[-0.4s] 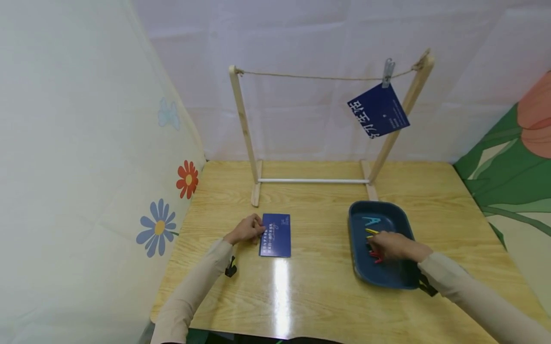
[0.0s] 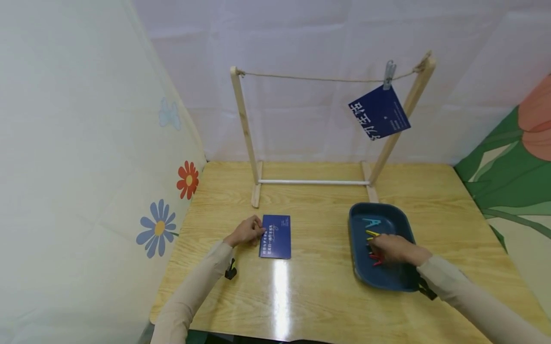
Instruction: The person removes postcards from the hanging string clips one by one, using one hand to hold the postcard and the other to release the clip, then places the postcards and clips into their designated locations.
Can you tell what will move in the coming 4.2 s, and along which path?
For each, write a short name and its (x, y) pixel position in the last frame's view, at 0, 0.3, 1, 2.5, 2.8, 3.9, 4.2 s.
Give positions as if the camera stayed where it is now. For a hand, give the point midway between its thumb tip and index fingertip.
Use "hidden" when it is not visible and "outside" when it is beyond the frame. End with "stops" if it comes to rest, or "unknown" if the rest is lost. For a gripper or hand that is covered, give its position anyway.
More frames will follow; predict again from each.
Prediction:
left hand: (274, 230) (274, 230) (273, 230) (276, 225) (283, 221) (314, 194) (321, 183)
right hand: (391, 259) (392, 259) (390, 257) (377, 231) (377, 223) (368, 187) (371, 170)

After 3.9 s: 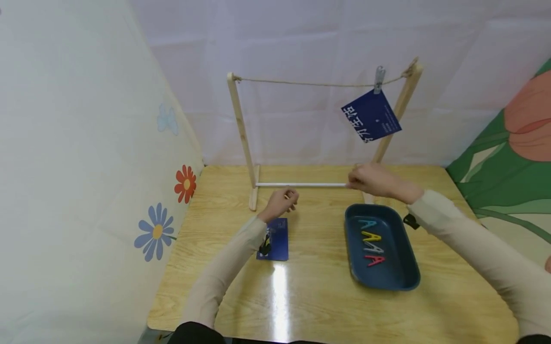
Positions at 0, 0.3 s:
left hand: (310, 196) (316, 185)
right hand: (362, 188) (364, 171)

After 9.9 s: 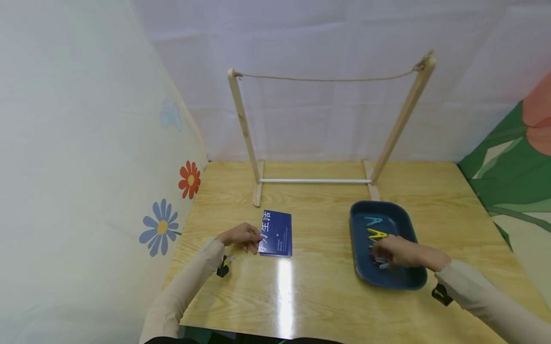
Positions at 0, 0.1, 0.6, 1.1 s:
pale gray clothespin: (382, 263) (383, 265) (379, 273) (377, 275)

